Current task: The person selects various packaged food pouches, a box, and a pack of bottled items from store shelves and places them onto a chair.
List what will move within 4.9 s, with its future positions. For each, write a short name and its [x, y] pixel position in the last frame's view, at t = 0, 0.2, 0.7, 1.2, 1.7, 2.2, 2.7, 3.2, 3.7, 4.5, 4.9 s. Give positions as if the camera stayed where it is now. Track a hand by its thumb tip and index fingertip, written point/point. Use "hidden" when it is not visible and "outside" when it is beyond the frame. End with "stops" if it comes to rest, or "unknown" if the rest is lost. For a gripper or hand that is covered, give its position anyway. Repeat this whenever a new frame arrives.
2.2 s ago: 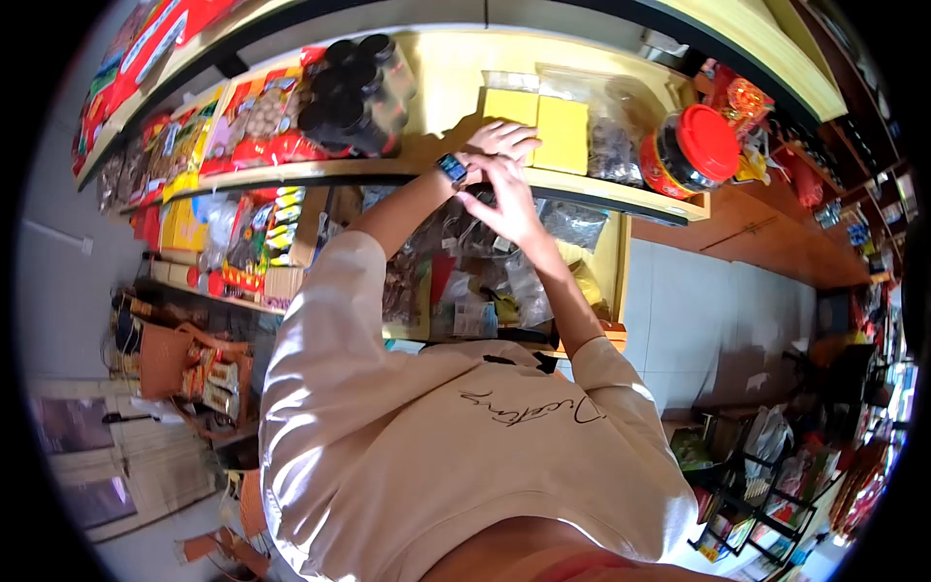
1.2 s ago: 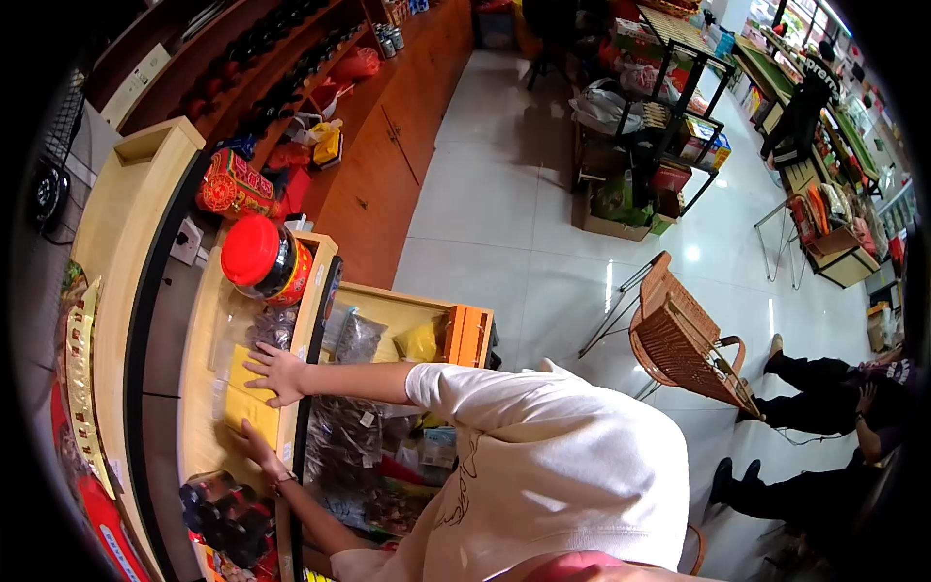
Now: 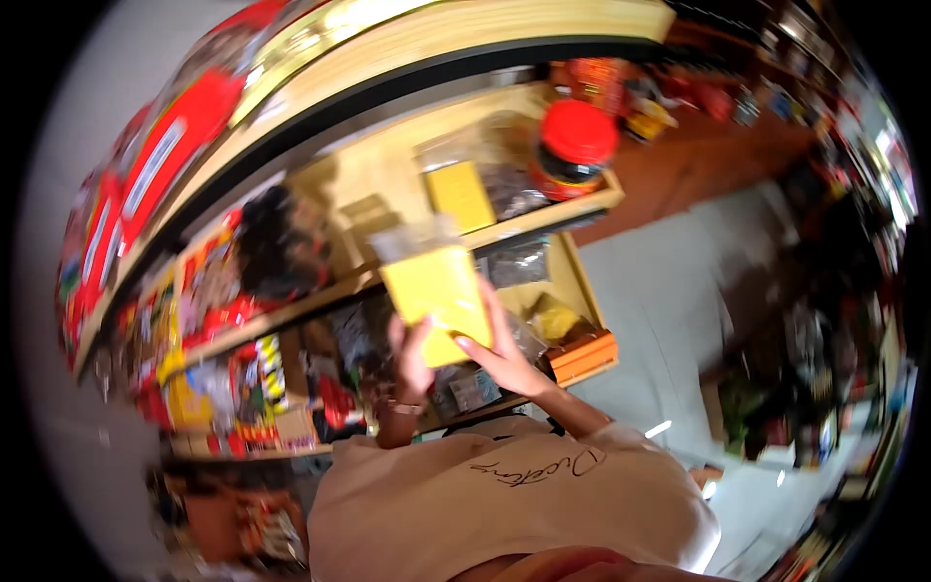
yellow packets in clear plastic: [435, 295] [483, 345] [539, 454] [444, 216] [457, 173] [459, 164] [457, 185] stops
left hand: [423, 319]/[421, 305] [466, 381]/[443, 335] [484, 473]/[474, 409] [429, 231]/[396, 202] [455, 188]/[423, 173] [439, 192]/[424, 179] [451, 451]/[448, 452] [450, 534]/[457, 530] [496, 568]/[500, 566] outside outside
right hand: [460, 338]/[477, 280] [493, 384]/[513, 322] [523, 412]/[540, 391] [470, 226]/[463, 187] [469, 184]/[468, 154] [443, 195]/[444, 168] [465, 204]/[452, 182] [510, 399]/[506, 391] [437, 459]/[439, 454] [433, 569]/[434, 564] [429, 555]/[431, 549]

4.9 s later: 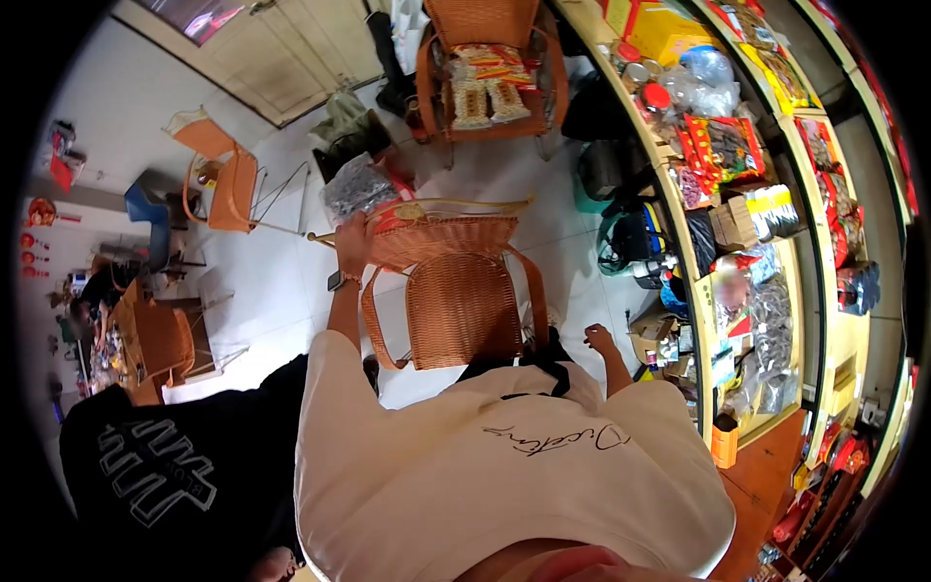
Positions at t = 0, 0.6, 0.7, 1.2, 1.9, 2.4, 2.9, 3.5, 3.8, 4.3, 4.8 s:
wicker armchair with gold frame: [454, 276] [408, 288] [401, 283] [394, 272] stops
red pouch of dried bamboo shoots: [723, 150] [723, 150] [723, 150] [723, 150] [723, 150] [723, 150] [723, 152] [713, 142] [710, 139] [708, 182] [648, 259]
left hand: [376, 218]/[365, 226] [296, 272]/[295, 272] [291, 270]/[287, 267] [319, 259]/[294, 253] [586, 256]/[583, 252] [655, 177]/[652, 182] [710, 126]/[706, 130] [708, 114]/[707, 113] [695, 120]/[694, 119] [725, 218]/[716, 197] [691, 321]/[679, 306]
right hand: [585, 330]/[586, 330] [545, 312]/[546, 312] [546, 315]/[548, 314] [568, 304]/[569, 305] [655, 323]/[657, 323] [705, 235]/[702, 233] [734, 171]/[726, 173] [727, 158]/[717, 155] [733, 157]/[728, 159] [770, 231]/[763, 213] [744, 295]/[727, 263]

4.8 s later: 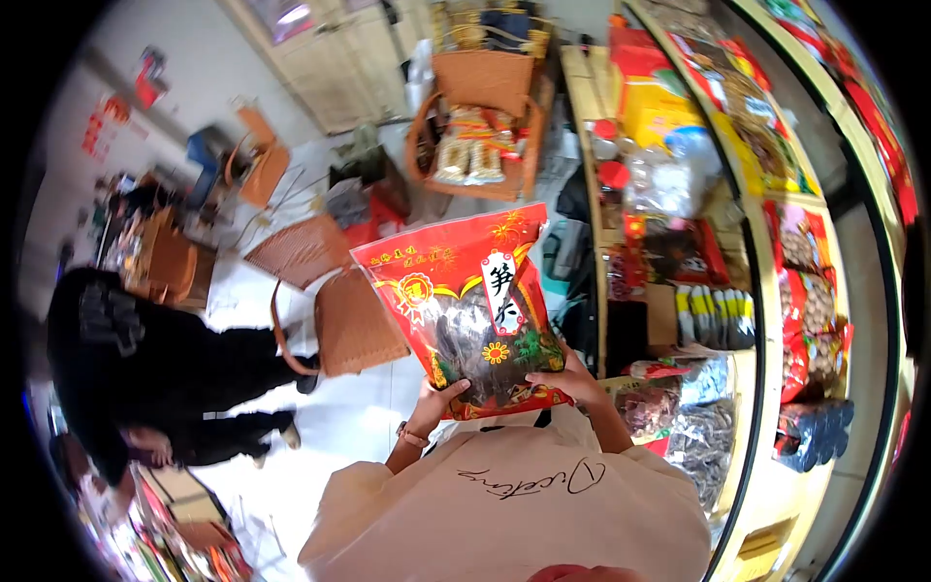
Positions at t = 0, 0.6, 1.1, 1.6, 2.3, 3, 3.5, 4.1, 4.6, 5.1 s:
red pouch of dried bamboo shoots: [473, 317] [349, 429] [335, 387] [340, 359] [356, 320] stops
left hand: [464, 383]/[461, 365] [352, 484]/[350, 475] [323, 429]/[326, 428] [314, 374]/[318, 378] [329, 337]/[329, 326] [283, 314]/[285, 320] [291, 332]/[291, 339] [336, 372]/[332, 378] [344, 339]/[338, 347] [344, 283]/[337, 295]
right hand: [531, 378]/[531, 337] [377, 468]/[368, 441] [345, 410]/[342, 398] [340, 364]/[351, 356] [344, 321]/[359, 309] [392, 372]/[398, 368] [397, 409]/[409, 406] [536, 434]/[543, 394] unknown

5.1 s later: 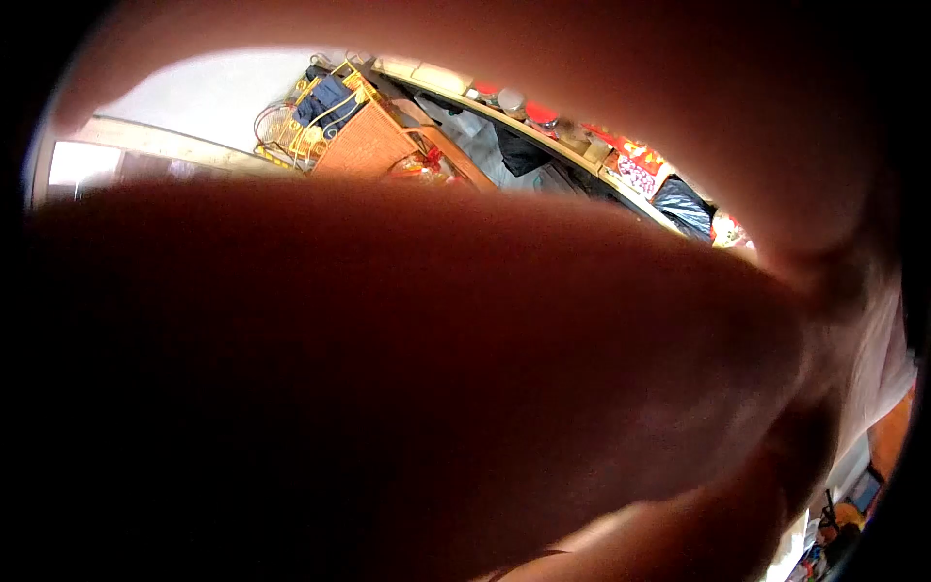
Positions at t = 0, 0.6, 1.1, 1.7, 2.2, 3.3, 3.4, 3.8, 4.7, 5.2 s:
red pouch of dried bamboo shoots: hidden hidden hidden hidden hidden [599, 124] [590, 112] [594, 119] [602, 411] [570, 517]
left hand: [447, 404]/[453, 417] [354, 294]/[363, 312] [390, 112]/[398, 111] [444, 54]/[448, 60] [414, 85]/[418, 92] [542, 173]/[554, 182] [530, 175]/[544, 181] [490, 234]/[528, 227] [615, 467]/[619, 444] [604, 552]/[591, 538]

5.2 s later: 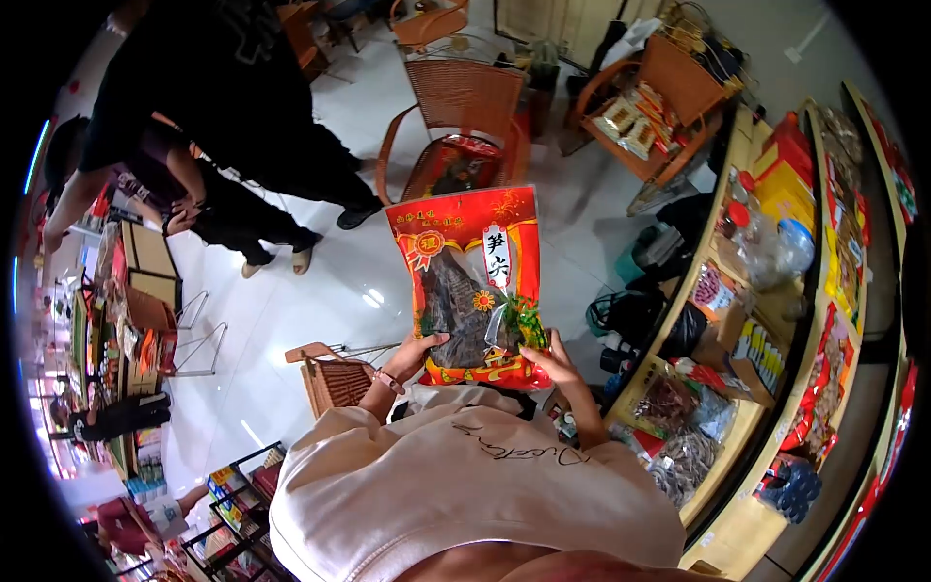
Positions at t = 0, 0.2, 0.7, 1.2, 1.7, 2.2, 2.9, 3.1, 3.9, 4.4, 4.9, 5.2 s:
red pouch of dried bamboo shoots: [473, 288] [428, 280] [390, 243] [428, 192] [459, 167] [451, 163] [456, 168] [456, 168] hidden hidden hidden hidden
left hand: [445, 337]/[449, 319] [403, 329]/[405, 310] [360, 267]/[363, 265] [406, 200]/[405, 202] [438, 166]/[436, 160] [443, 192]/[446, 192] [408, 203]/[410, 208] [428, 195]/[429, 199] [493, 307]/[493, 307] [494, 360]/[494, 360] [514, 372]/[514, 369] [521, 362]/[520, 361]
right hand: [527, 347]/[532, 329] [466, 312]/[468, 298] [406, 270]/[413, 255] [443, 213]/[452, 205] [475, 182]/[479, 177] [487, 185]/[492, 187] [487, 260]/[486, 265] [447, 316]/[445, 320] [440, 387]/[444, 388] [409, 403]/[412, 401] [407, 371]/[409, 372] [415, 376]/[414, 375]

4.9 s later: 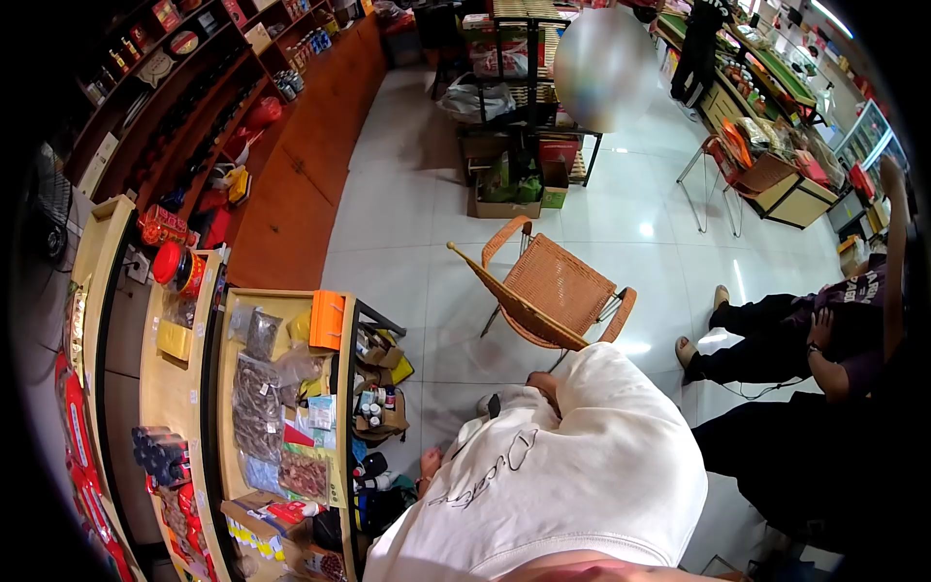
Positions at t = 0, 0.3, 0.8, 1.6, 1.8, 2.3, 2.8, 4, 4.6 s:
left hand: [440, 448]/[442, 447] [440, 457]/[442, 454] [440, 451]/[441, 448] [440, 445]/[441, 443] [438, 445]/[439, 442] [435, 456]/[435, 453] [435, 494]/[438, 492] [342, 407]/[346, 405] [305, 339]/[307, 340]
right hand: [526, 394]/[524, 390] [517, 392]/[518, 388] [526, 397]/[531, 393] [525, 395]/[531, 390] [525, 395]/[530, 390] [512, 400]/[517, 394] [478, 410]/[483, 404] [415, 351]/[423, 351] [338, 310]/[345, 299]

